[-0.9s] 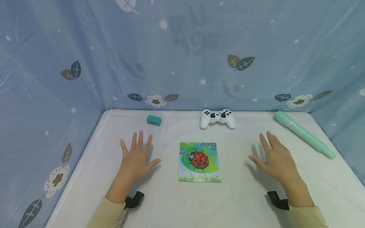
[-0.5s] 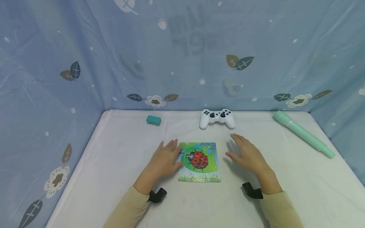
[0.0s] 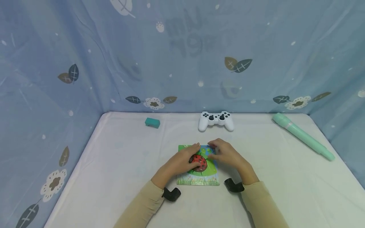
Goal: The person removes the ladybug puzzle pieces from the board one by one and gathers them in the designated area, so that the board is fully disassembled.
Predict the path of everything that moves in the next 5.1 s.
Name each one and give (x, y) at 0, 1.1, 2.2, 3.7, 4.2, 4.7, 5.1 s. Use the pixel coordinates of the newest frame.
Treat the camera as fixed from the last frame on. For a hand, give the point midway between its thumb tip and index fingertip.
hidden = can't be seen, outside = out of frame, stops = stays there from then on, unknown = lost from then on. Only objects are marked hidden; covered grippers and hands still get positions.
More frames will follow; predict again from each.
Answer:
blue and green corner puzzle piece: (209, 151) (208, 152) (227, 148) (270, 149) stops
left hand: (202, 156) (202, 158) (202, 159) (202, 159) (201, 159) (195, 156) (191, 156)
right hand: (209, 151) (210, 154) (231, 148) (274, 148) (268, 144) (224, 147) (204, 151)

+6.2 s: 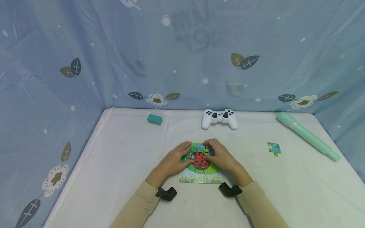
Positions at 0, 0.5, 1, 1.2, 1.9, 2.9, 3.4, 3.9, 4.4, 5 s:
blue, green and red edge puzzle piece: (200, 148) (200, 149) (210, 145) (218, 143) (252, 144) stops
right hand: (204, 151) (203, 150) (214, 145) (222, 144) (257, 144) (258, 144) (240, 142) (214, 145) (193, 150) (192, 153)

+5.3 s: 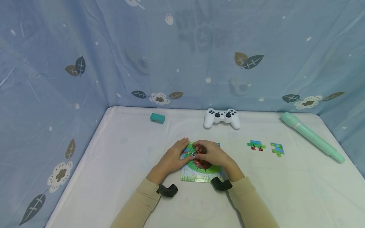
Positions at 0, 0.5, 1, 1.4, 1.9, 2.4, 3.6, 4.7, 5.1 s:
green corner puzzle piece with ladybug eye: (190, 148) (191, 148) (191, 148) (192, 147) (204, 143) (232, 141) (237, 144) stops
left hand: (192, 150) (192, 150) (192, 150) (192, 150) (192, 150) (192, 150) (192, 150) (206, 162) (204, 164)
right hand: (194, 152) (194, 149) (194, 149) (197, 147) (208, 144) (237, 142) (242, 143) (220, 159) (218, 162)

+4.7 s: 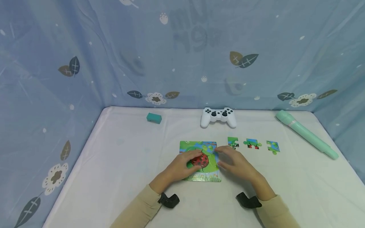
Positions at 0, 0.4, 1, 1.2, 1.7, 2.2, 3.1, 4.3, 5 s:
light green puzzle piece with red tab: (211, 160) (211, 160) (211, 160) (210, 160) (211, 159) (226, 153) (274, 159) (275, 162) (275, 162)
right hand: (217, 158) (215, 161) (215, 161) (214, 161) (214, 160) (232, 154) (280, 161) (283, 161) (251, 156)

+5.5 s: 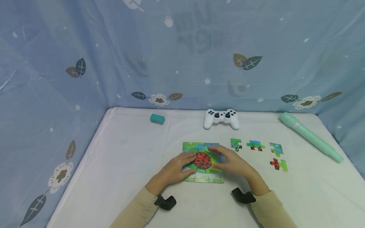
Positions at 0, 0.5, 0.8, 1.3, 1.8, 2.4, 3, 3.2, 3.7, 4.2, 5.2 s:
red puzzle piece with black spots: (202, 161) (202, 159) (202, 159) (202, 159) (204, 157) (218, 156) (254, 157) (258, 158) stops
right hand: (211, 158) (202, 159) (202, 160) (203, 159) (205, 157) (220, 154) (256, 157) (261, 158) (262, 159) (263, 157) (219, 161)

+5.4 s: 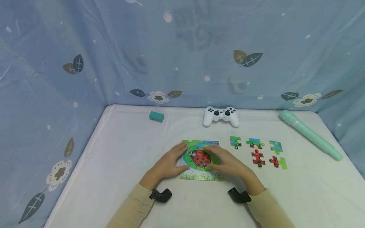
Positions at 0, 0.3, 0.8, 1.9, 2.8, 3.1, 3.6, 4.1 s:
green edge puzzle piece with red tab: (190, 158) (190, 158) (189, 159) (191, 158) (229, 154) (236, 155) stops
right hand: (206, 159) (196, 157) (194, 160) (193, 159) (233, 155) (240, 156) stops

